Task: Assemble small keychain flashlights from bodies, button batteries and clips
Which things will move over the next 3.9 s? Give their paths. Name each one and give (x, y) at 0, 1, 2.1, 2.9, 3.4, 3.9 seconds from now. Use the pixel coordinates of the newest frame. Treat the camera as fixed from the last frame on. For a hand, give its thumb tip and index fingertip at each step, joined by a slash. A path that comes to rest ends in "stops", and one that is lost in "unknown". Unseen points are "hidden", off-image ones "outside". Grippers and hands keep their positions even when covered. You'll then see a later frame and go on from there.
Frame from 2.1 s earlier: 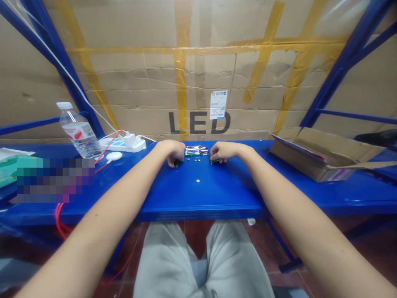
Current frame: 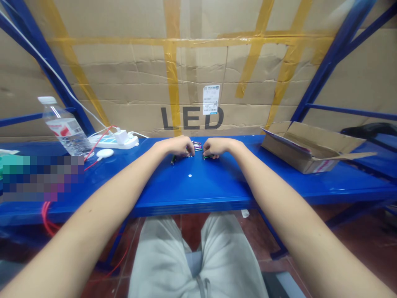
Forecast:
green end cap with keychain clip: (207, 156) (207, 157) (206, 157) (205, 151) (204, 140) (200, 132)
left hand: (186, 156)/(194, 156) (190, 157)/(192, 157) (195, 159)/(195, 159) (199, 151)/(198, 149) (205, 140)/(200, 136) (199, 132)/(196, 130)
right hand: (203, 158)/(207, 158) (204, 158)/(207, 158) (203, 158)/(206, 157) (200, 148)/(205, 149) (199, 137)/(204, 139) (199, 130)/(204, 129)

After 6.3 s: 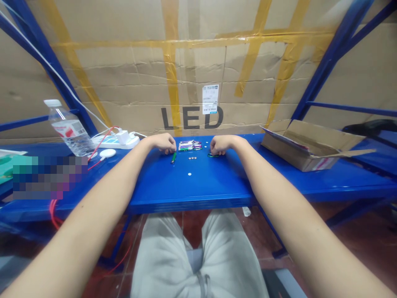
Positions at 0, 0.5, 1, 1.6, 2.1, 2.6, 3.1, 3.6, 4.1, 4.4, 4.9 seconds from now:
green flashlight body: (184, 150) (184, 150) (184, 150) (184, 150) (184, 150) (186, 150) (188, 149) (191, 145) (195, 138) (196, 137) (193, 139)
left hand: (174, 151)/(175, 152) (174, 153)/(175, 153) (175, 155)/(174, 153) (177, 154)/(176, 153) (177, 147)/(177, 148) (187, 150)/(190, 150) (189, 151)/(190, 151) (192, 145)/(195, 143) (195, 140)/(199, 138) (196, 138)/(199, 138) (195, 139)/(193, 143)
right hand: (213, 158)/(214, 156) (214, 157)/(214, 156) (215, 156)/(214, 155) (214, 156)/(214, 155) (213, 158)/(214, 156) (216, 156)/(213, 155) (212, 159)/(212, 157) (209, 158)/(208, 157) (198, 142)/(196, 138) (197, 142)/(202, 142) (198, 141)/(203, 143)

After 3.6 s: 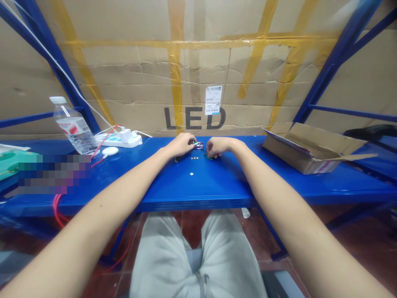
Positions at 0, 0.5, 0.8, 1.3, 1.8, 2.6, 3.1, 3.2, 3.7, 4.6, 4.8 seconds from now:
green flashlight body: (193, 145) (197, 138) (199, 137) (196, 139) (190, 144) (194, 150) (192, 150) (192, 150) (189, 147) stops
left hand: (194, 145)/(197, 143) (197, 140)/(201, 138) (199, 139)/(202, 138) (197, 139)/(196, 143) (197, 144)/(195, 145) (194, 152)/(197, 156) (191, 153)/(194, 156) (190, 153)/(193, 156) (185, 151)/(196, 153) (185, 154)/(195, 155) (186, 154)/(195, 156)
right hand: (211, 158)/(210, 157) (200, 142)/(198, 138) (199, 142)/(205, 142) (200, 141)/(205, 143) (203, 141)/(203, 144) (205, 144)/(207, 145) (205, 144)/(207, 145) (205, 144)/(208, 145) (202, 145)/(201, 144) (198, 149)/(198, 149) (198, 149)/(198, 149)

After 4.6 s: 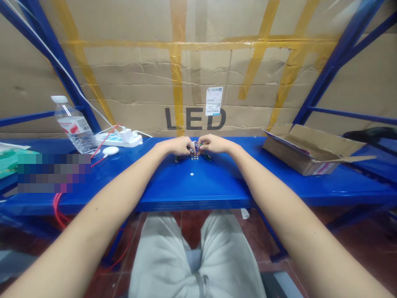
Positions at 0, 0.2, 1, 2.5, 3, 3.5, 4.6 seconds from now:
green flashlight body: (189, 147) (189, 147) (186, 136) (171, 158) stops
green end cap with keychain clip: (202, 143) (202, 143) (204, 142) (204, 144) (204, 144) (203, 143) (198, 135)
left hand: (185, 154)/(196, 156) (186, 155)/(195, 156) (187, 142)/(189, 139) (174, 159)/(172, 159) (174, 159)/(176, 158) (172, 156)/(174, 155) (193, 136)/(193, 136)
right hand: (199, 149)/(198, 149) (199, 150)/(198, 150) (201, 145)/(201, 145) (201, 148)/(202, 148) (201, 149)/(202, 149) (200, 147)/(201, 147) (199, 139)/(190, 139)

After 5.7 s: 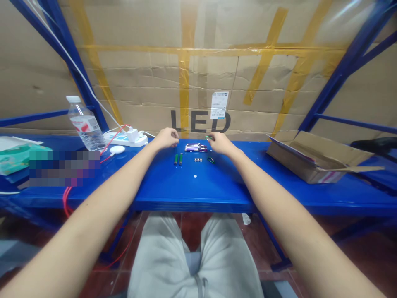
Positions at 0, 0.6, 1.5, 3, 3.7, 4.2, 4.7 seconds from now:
green end cap with keychain clip: (208, 137) (211, 146) (211, 147) (208, 146) (208, 146) (214, 156) (214, 156)
left hand: (178, 143)/(179, 140) (175, 153)/(178, 151) (175, 158)/(179, 154) (178, 153)/(183, 153) (180, 150)/(184, 152) (177, 140)/(182, 141) (176, 140)/(181, 141)
right hand: (208, 139)/(206, 140) (212, 150)/(209, 147) (213, 152)/(208, 149) (209, 149)/(204, 145) (209, 149)/(204, 145) (214, 155)/(219, 158) (216, 159)/(213, 156)

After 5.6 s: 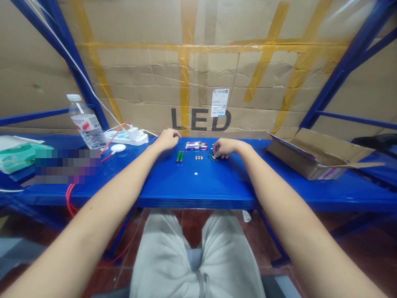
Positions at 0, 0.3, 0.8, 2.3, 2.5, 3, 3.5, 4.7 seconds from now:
purple flashlight body: (192, 147) (192, 147) (194, 148) (200, 142) (201, 142) (200, 140) (201, 145) (193, 145)
left hand: (177, 139)/(181, 139) (186, 145)/(191, 146) (191, 149)/(192, 150) (199, 144)/(199, 144) (200, 143)/(199, 145) (198, 140)/(198, 146) (198, 151)/(198, 155) (187, 145)/(195, 147)
right hand: (216, 158)/(215, 156) (218, 152)/(214, 152) (214, 143)/(210, 144) (197, 144)/(206, 144) (198, 144)/(205, 143) (204, 142)/(206, 142) (207, 144)/(208, 143) (202, 143)/(204, 145)

